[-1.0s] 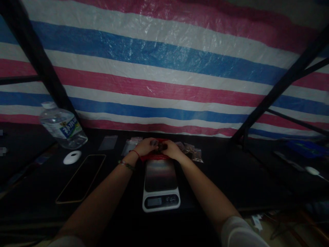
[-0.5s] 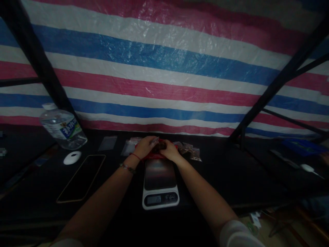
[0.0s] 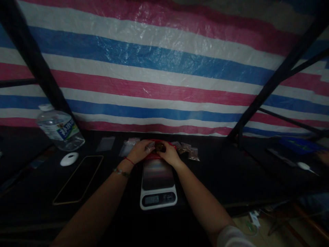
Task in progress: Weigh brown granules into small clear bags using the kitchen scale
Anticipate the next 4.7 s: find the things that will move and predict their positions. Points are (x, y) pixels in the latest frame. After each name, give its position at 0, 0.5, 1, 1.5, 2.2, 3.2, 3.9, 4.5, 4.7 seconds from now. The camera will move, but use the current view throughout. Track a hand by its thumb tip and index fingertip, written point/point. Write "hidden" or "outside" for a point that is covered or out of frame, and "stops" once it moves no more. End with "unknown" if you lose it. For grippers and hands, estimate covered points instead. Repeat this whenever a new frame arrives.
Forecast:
left hand: (154, 148)/(155, 143) (155, 146)/(157, 145) (156, 146)/(158, 142) (154, 143)/(157, 142) (152, 141)/(154, 139) (156, 152)/(155, 149) (156, 151)/(156, 148) (155, 145)/(156, 140) (153, 144)/(154, 138)
right hand: (159, 152)/(160, 142) (158, 150)/(159, 141) (160, 149)/(158, 143) (160, 147)/(159, 140) (161, 149)/(161, 142) (161, 151)/(154, 148) (158, 152)/(155, 149) (158, 151)/(156, 143) (158, 149)/(157, 141)

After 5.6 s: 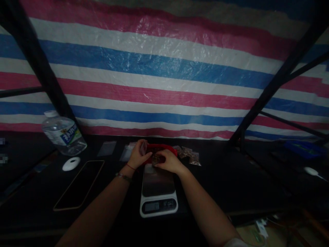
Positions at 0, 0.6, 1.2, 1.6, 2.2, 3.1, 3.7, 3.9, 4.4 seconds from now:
small clear plastic cup: (156, 160) (154, 168) (154, 168) (154, 168) (154, 168) (154, 168) (154, 168) (155, 167) (159, 157)
small clear zip bag: (143, 148) (146, 149) (156, 152) (158, 145) (158, 147) (137, 145) (140, 152) (143, 152) (144, 153)
left hand: (151, 152)/(146, 142) (154, 153)/(149, 142) (159, 156)/(159, 142) (150, 146)/(147, 137) (150, 152)/(154, 140) (143, 147)/(140, 139) (146, 157)/(146, 143) (149, 158)/(148, 144) (150, 157)/(149, 145)
right hand: (156, 166)/(154, 157) (159, 157)/(156, 150) (158, 153)/(154, 153) (162, 149)/(159, 148) (160, 153)/(159, 145) (163, 148)/(158, 148) (158, 163)/(154, 158) (156, 178)/(150, 162) (158, 164)/(155, 156)

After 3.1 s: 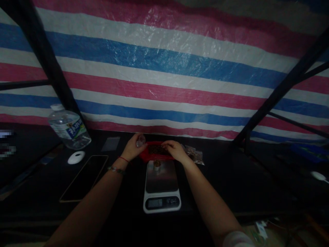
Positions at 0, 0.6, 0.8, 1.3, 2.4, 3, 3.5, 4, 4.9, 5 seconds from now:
small clear plastic cup: (157, 165) (157, 165) (159, 164) (163, 155) (160, 149) (165, 150) (165, 148) (164, 146) (163, 150) (162, 150)
small clear zip bag: (140, 141) (144, 148) (147, 149) (148, 149) (153, 152) (153, 150) (158, 147) stops
left hand: (146, 143)/(144, 135) (150, 154)/(150, 140) (153, 155)/(152, 141) (153, 154)/(153, 142) (158, 156)/(159, 143) (156, 152)/(157, 150) (160, 151)/(158, 151) (159, 150)/(161, 148) (157, 154)/(157, 155) (158, 154)/(157, 155)
right hand: (167, 146)/(161, 145) (161, 160)/(158, 155) (160, 175)/(154, 159) (161, 161)/(159, 153) (162, 153)/(161, 142) (167, 153)/(163, 147) (168, 148)/(165, 148) (164, 149)/(162, 150) (165, 152)/(162, 152) (164, 152)/(161, 152)

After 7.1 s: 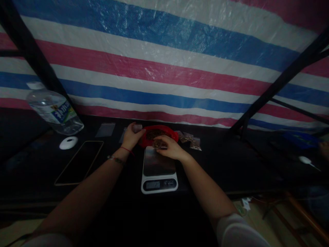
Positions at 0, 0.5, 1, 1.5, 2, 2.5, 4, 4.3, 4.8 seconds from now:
small clear plastic cup: (158, 145) (157, 152) (155, 154) stops
small clear zip bag: (137, 128) (133, 127) (141, 132) (145, 135) (141, 131) (136, 129) stops
left hand: (145, 130)/(137, 124) (140, 128)/(133, 124) (147, 136)/(141, 126) (150, 140)/(147, 125) (147, 135)/(142, 125) (143, 132)/(138, 124) (144, 131)/(142, 125) stops
right hand: (159, 150)/(153, 139) (157, 160)/(153, 149) (150, 134)/(144, 134) (147, 136)/(145, 138) (147, 121)/(145, 124) (162, 135)/(158, 135) (158, 142)/(156, 141) (153, 151)/(151, 152) (155, 146)/(151, 146)

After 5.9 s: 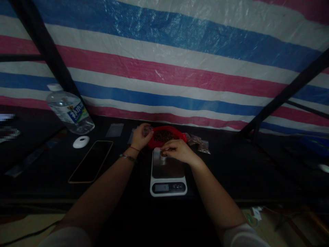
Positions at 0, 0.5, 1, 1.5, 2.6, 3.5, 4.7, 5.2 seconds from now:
small clear plastic cup: (163, 156) (163, 156) (163, 156) (163, 156) (165, 149) (165, 141) (164, 155) (164, 155)
small clear zip bag: (146, 131) (146, 130) (147, 130) (144, 130) (153, 134) (159, 142) (144, 132) (150, 134)
left hand: (152, 132)/(150, 126) (153, 132)/(151, 126) (152, 132)/(150, 126) (150, 131)/(148, 125) (159, 138)/(155, 129) (165, 147)/(163, 137) (154, 132)/(147, 124) (158, 139)/(151, 124)
right hand: (164, 153)/(160, 152) (167, 137)/(166, 134) (157, 147)/(156, 147) (156, 151)/(153, 153) (166, 155)/(162, 147) (164, 146)/(162, 135) (164, 163)/(157, 148) (155, 139)/(152, 140)

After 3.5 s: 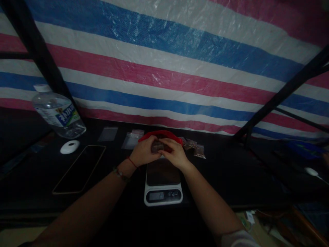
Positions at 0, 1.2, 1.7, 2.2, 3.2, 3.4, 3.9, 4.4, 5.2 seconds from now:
small clear plastic cup: (160, 146) (159, 161) stops
small clear zip bag: (155, 148) (139, 136) (145, 139) (149, 134) (157, 142) (158, 142) (156, 144) stops
left hand: (161, 152)/(159, 142) (149, 137)/(142, 128) (153, 144)/(147, 128) (151, 139)/(150, 133) (152, 139)/(152, 138) (151, 137)/(152, 139) (154, 140)/(155, 140) (157, 142)/(157, 142) (157, 142)/(157, 142)
right hand: (160, 151)/(158, 140) (159, 169)/(152, 154) (150, 144)/(148, 145) (155, 129)/(152, 128) (163, 139)/(162, 139) (163, 139)/(163, 140) (161, 141)/(160, 141) stops

